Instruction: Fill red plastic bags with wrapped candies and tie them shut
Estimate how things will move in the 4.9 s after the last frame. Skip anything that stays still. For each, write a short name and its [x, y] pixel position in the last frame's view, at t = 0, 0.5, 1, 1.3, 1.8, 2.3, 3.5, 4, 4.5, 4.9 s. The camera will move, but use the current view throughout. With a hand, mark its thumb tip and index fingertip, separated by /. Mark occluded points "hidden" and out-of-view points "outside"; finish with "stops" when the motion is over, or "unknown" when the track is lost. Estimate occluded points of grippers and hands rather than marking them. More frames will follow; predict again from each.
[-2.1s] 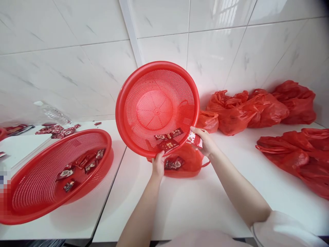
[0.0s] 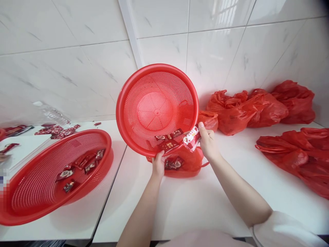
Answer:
red and white candy packet: [192, 138] [192, 133] [190, 132] [190, 132] [191, 138] [187, 129] [183, 143] [191, 133] [187, 135] [191, 130]
right hand: [200, 123]/[197, 142] [192, 122]/[187, 130] [187, 132]/[186, 131] [188, 130]/[188, 130] [193, 125]/[192, 130] [190, 127]/[185, 124] [184, 147]/[178, 140] [192, 126]/[192, 135] [187, 130]/[190, 132] [190, 125]/[188, 129]

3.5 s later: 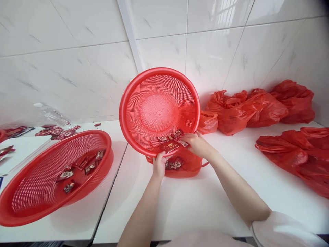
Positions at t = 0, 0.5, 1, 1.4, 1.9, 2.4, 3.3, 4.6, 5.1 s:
red and white candy packet: [183, 143] [191, 133] [187, 135] [191, 130] [186, 136] [188, 136] [189, 135] [187, 140] [190, 147]
right hand: [184, 147]/[178, 140] [192, 127]/[191, 135] [186, 131]/[189, 132] [190, 125]/[187, 129] [183, 135]/[181, 143] [183, 136]/[184, 142] [184, 133]/[182, 146] [184, 133]/[183, 140] [185, 140]/[187, 145]

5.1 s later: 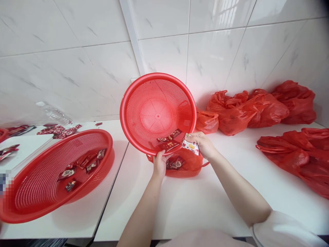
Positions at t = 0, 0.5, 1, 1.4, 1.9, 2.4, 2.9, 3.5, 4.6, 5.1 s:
red and white candy packet: [191, 146] [192, 149] [191, 131] [187, 139] [187, 140] [188, 142] [189, 141] [182, 144] [183, 147] [185, 149]
right hand: [186, 139]/[187, 144] [185, 143]/[188, 148] [193, 124]/[182, 138] [182, 139]/[182, 141] [182, 135]/[180, 146] [182, 136]/[184, 148] [183, 136]/[179, 144] [176, 144]/[177, 145] [180, 137]/[189, 147] [173, 157]/[170, 138]

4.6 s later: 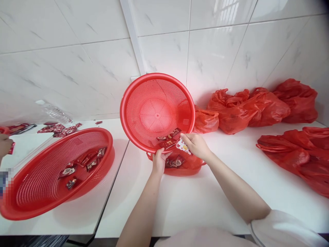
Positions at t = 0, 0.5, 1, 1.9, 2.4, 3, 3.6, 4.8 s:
large square red and white candy packet: [169, 143] [168, 144] [185, 136] [189, 129] [193, 123] [191, 123] [188, 154] [188, 154]
right hand: [180, 136]/[189, 146] [173, 155]/[170, 136] [186, 128]/[180, 139] [186, 130]/[184, 134] [189, 127]/[185, 124] [196, 122]/[186, 122] [179, 137]/[180, 137] [176, 143]/[172, 141]

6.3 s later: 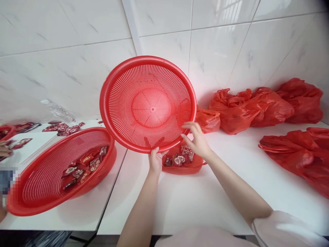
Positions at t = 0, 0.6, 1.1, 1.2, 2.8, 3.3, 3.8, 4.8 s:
red plastic colander: [149, 105] [164, 104] [187, 80] [187, 79] [45, 211] [60, 179] [61, 171] [61, 171]
red plastic colander: [63, 172] [63, 172] [60, 172] [65, 166] [144, 125] stops
small red plastic bag: [182, 161] [182, 161] [182, 161] [182, 161] [182, 161] hidden hidden [191, 176]
left hand: [158, 146]/[158, 140] [130, 147]/[137, 140] [109, 153]/[109, 156] [104, 156]/[104, 161] unknown
right hand: [184, 134]/[183, 128] [195, 127]/[190, 127] [216, 117]/[209, 118] [217, 118]/[210, 118] [117, 180]/[120, 182] [94, 170]/[96, 176] [186, 149]/[181, 137] [195, 152]/[183, 146]

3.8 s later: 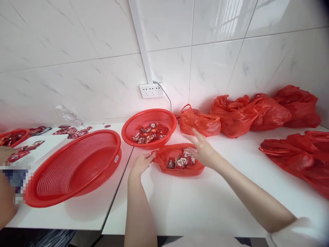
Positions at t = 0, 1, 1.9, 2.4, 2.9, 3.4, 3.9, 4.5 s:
small red plastic bag: hidden [194, 169] [184, 151] [186, 163] [185, 150] [188, 145] [187, 156] [296, 139]
right hand: [189, 150]/[184, 138] [197, 148]/[186, 142] [200, 153]/[196, 154] [188, 145]/[182, 138] [201, 128]/[194, 126] [223, 124]/[215, 122] [188, 153]/[184, 151] [287, 130]/[291, 127]

